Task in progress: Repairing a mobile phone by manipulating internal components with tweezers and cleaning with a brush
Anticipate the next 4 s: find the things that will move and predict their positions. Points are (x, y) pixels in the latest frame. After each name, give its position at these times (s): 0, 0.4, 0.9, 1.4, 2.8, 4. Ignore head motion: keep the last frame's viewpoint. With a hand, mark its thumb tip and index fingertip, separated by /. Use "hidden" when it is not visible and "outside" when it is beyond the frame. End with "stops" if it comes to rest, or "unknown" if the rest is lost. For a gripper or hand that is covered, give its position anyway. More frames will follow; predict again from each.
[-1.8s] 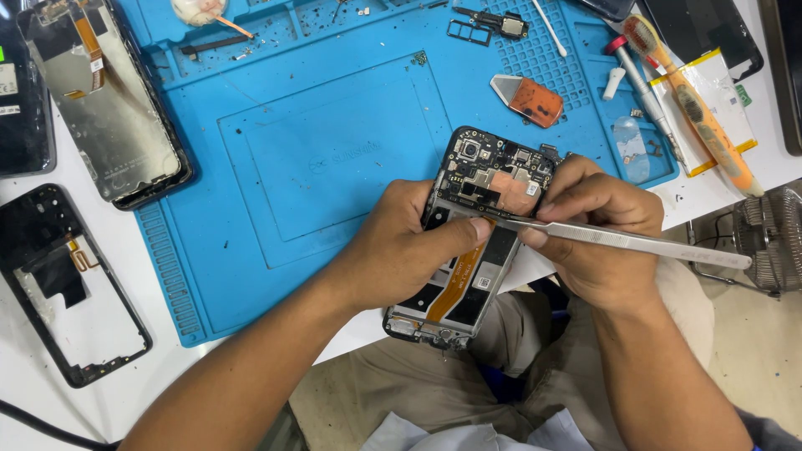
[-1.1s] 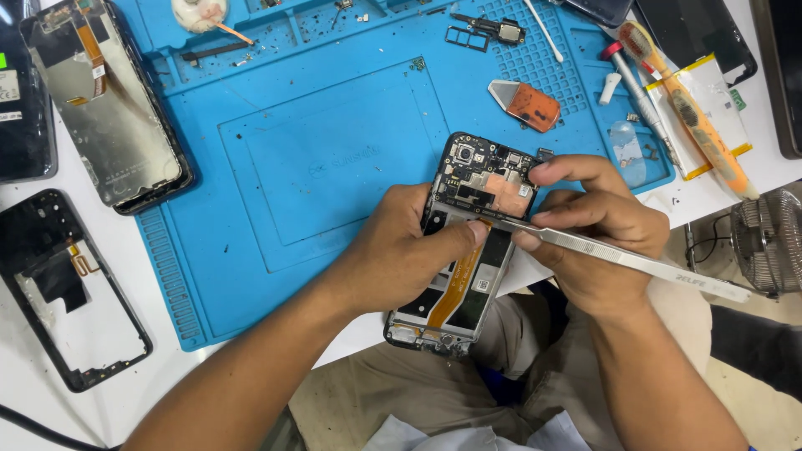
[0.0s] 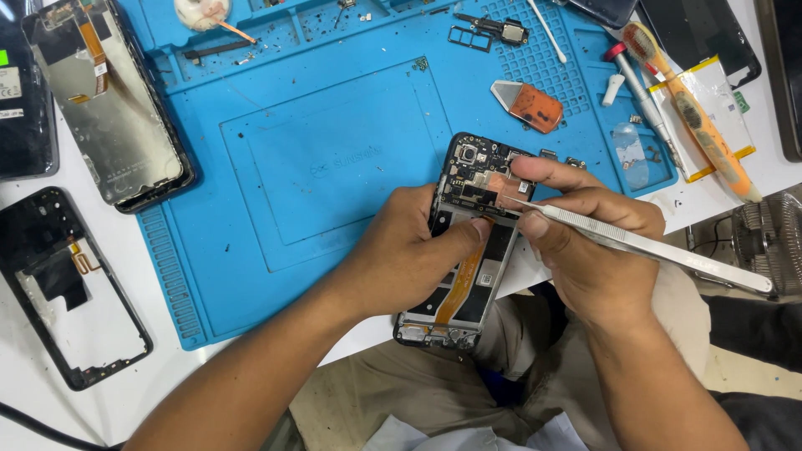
long silver tweezers: (637, 243) (626, 266) (621, 281) (640, 250) (792, 188) outside
left hand: (482, 220)/(486, 231) (483, 221)/(513, 202) (482, 219)/(496, 227) (484, 222)/(522, 199) (478, 222)/(472, 234) (471, 207)/(480, 212)
right hand: (527, 222)/(541, 216) (521, 239)/(528, 215) (509, 235)/(523, 223) (517, 228)/(532, 220) (721, 184)/(738, 168) (719, 221)/(748, 230)

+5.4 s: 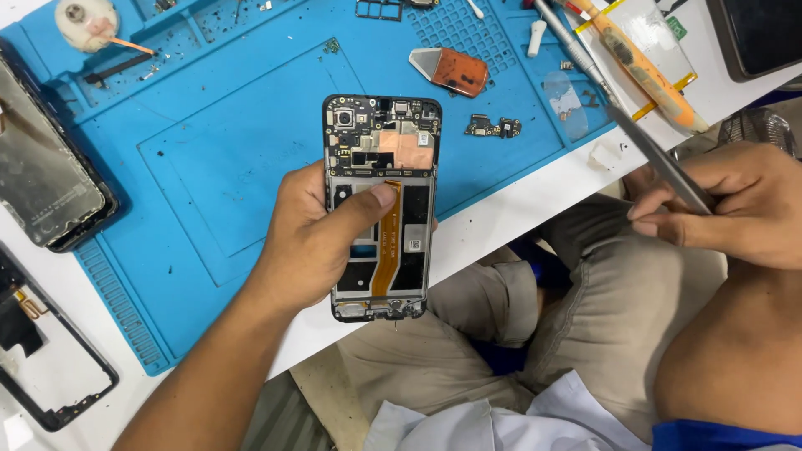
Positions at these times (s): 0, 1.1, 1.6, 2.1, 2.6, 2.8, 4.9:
opened phone with exposed circuit board and orange flex cable: (381, 207) (382, 206) (385, 213) (386, 216) (385, 216) (384, 215) (366, 219)
long silver tweezers: (662, 163) (594, 93) (504, 79) (497, 83) (494, 84) (500, 85) (486, 90)
left hand: (388, 187)/(399, 185) (389, 184)/(383, 200) (392, 200)/(373, 219) (396, 199)/(396, 206) (393, 196)/(402, 198) (391, 189)/(410, 188) (377, 174)/(380, 210)
right hand: (639, 226)/(635, 226) (598, 128)/(616, 108) (529, 109)/(547, 99) (533, 115)/(546, 101) (532, 118)/(548, 110) (531, 117)/(545, 113) unknown

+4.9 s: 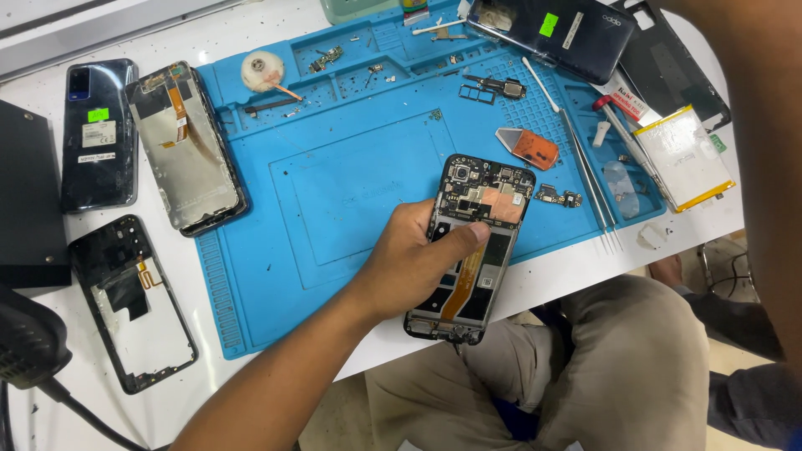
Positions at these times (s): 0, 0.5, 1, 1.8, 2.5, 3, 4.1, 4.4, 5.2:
opened phone with exposed circuit board and orange flex cable: (470, 248) (466, 248) (462, 247) (450, 231) (449, 234) (450, 233) (446, 233) (450, 237) (452, 237)
orange toothbrush: hidden hidden hidden (543, 203) (531, 207) (548, 211) (565, 204) (542, 210) (587, 215)
left hand: (486, 216)/(483, 243) (481, 222)/(493, 221) (473, 223)/(488, 211) (459, 207)/(481, 188) (459, 214)/(470, 203) (458, 211)/(468, 208) (456, 207)/(465, 193) (459, 217)/(468, 208) (463, 216)/(480, 196)

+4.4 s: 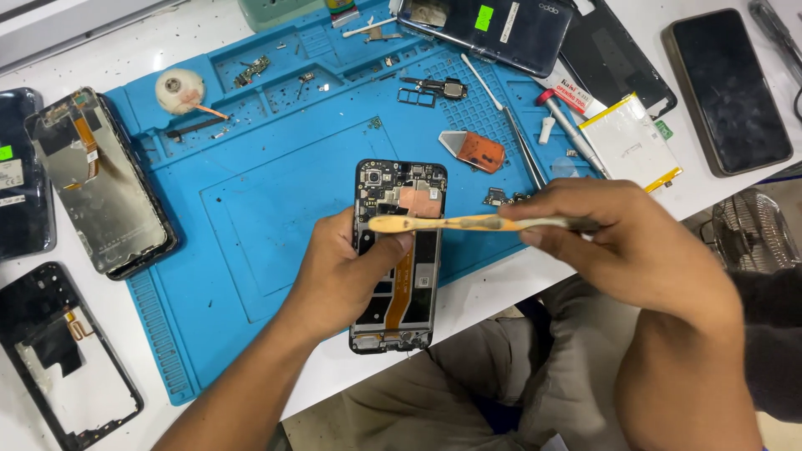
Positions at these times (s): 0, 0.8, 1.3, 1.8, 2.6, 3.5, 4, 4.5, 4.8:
opened phone with exposed circuit board and orange flex cable: (397, 254) (396, 256) (398, 256) (394, 248) (395, 255) (385, 245) stops
orange toothbrush: (484, 223) (533, 220) (474, 230) (509, 215) (494, 224) (521, 211) (501, 213) (476, 216) (516, 209)
left hand: (404, 232)/(414, 222) (404, 234)/(424, 209) (407, 240)/(423, 216) (398, 228)/(410, 209) (403, 234)/(420, 212) (388, 222)/(404, 208) (392, 223)/(405, 213) (390, 221)/(402, 215) (385, 218)/(399, 209)
right hand: (531, 236)/(501, 214) (580, 234)/(552, 207) (522, 238)/(498, 210) (549, 224)/(530, 199) (548, 236)/(516, 210) (570, 226)/(542, 196) (551, 228)/(526, 202) (534, 230)/(506, 204) (563, 226)/(542, 201)

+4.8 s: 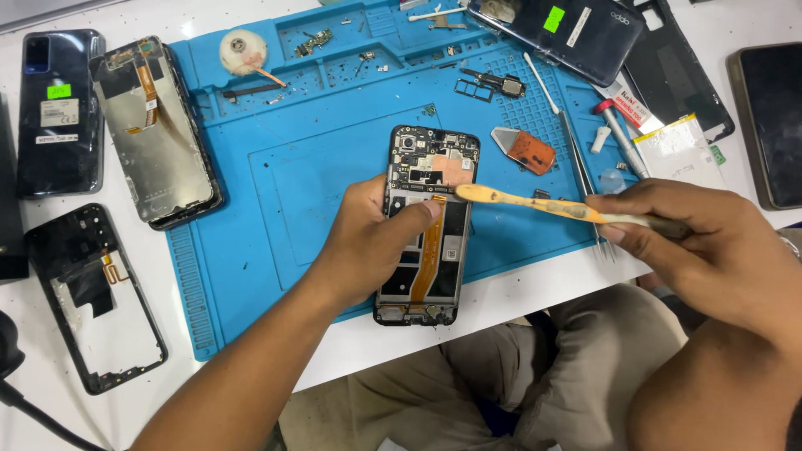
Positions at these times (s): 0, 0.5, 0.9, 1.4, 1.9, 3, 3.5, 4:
opened phone with exposed circuit board and orange flex cable: (427, 224) (425, 222) (427, 223) (426, 223) (428, 226) (431, 230) (426, 239) (428, 244)
orange toothbrush: (570, 209) (560, 209) (682, 144) (611, 156) (604, 160) (610, 172) stops
left hand: (434, 202)/(448, 195) (436, 201)/(449, 189) (434, 193)/(448, 175) (432, 191)/(449, 173) (436, 196)/(452, 177) (437, 198)/(447, 191) (433, 209)/(446, 194) (433, 213)/(443, 198)
right hand: (611, 234)/(590, 207) (603, 233)/(578, 207) (720, 180)/(694, 167) (637, 189)/(636, 175) (617, 191)/(625, 178) (453, 296)/(471, 282) (447, 304)/(465, 287) (443, 310)/(468, 294)

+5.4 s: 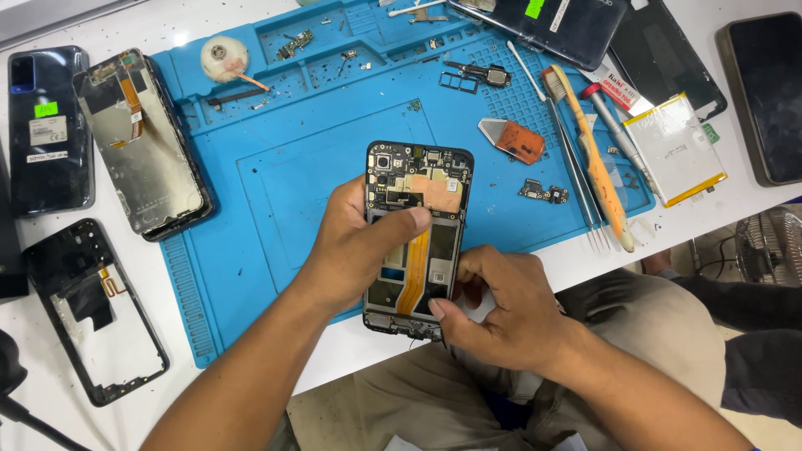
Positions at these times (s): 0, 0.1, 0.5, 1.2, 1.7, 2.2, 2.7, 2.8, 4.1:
opened phone with exposed circuit board and orange flex cable: (416, 238) (418, 239) (415, 238) (418, 214) (427, 211) (422, 205) (381, 191) (379, 192) (293, 169)
orange toothbrush: (593, 158) (593, 158) (593, 158) (593, 158) (593, 158) (593, 158) (593, 158) (594, 153) (479, 259)
left hand: (424, 211)/(431, 191) (422, 212)/(431, 191) (421, 207)/(428, 188) (406, 184)/(418, 172) (409, 192)/(422, 177) (431, 206)/(442, 175) (380, 196)/(431, 148) (370, 190)/(426, 144) (250, 159)/(324, 107)
right hand: (437, 303)/(460, 286) (437, 305)/(461, 286) (437, 302)/(458, 285) (476, 254)/(454, 238) (483, 238)/(459, 221) (482, 240)/(456, 217) (614, 174)/(618, 167) (607, 184)/(618, 177) (532, 297)/(528, 276)

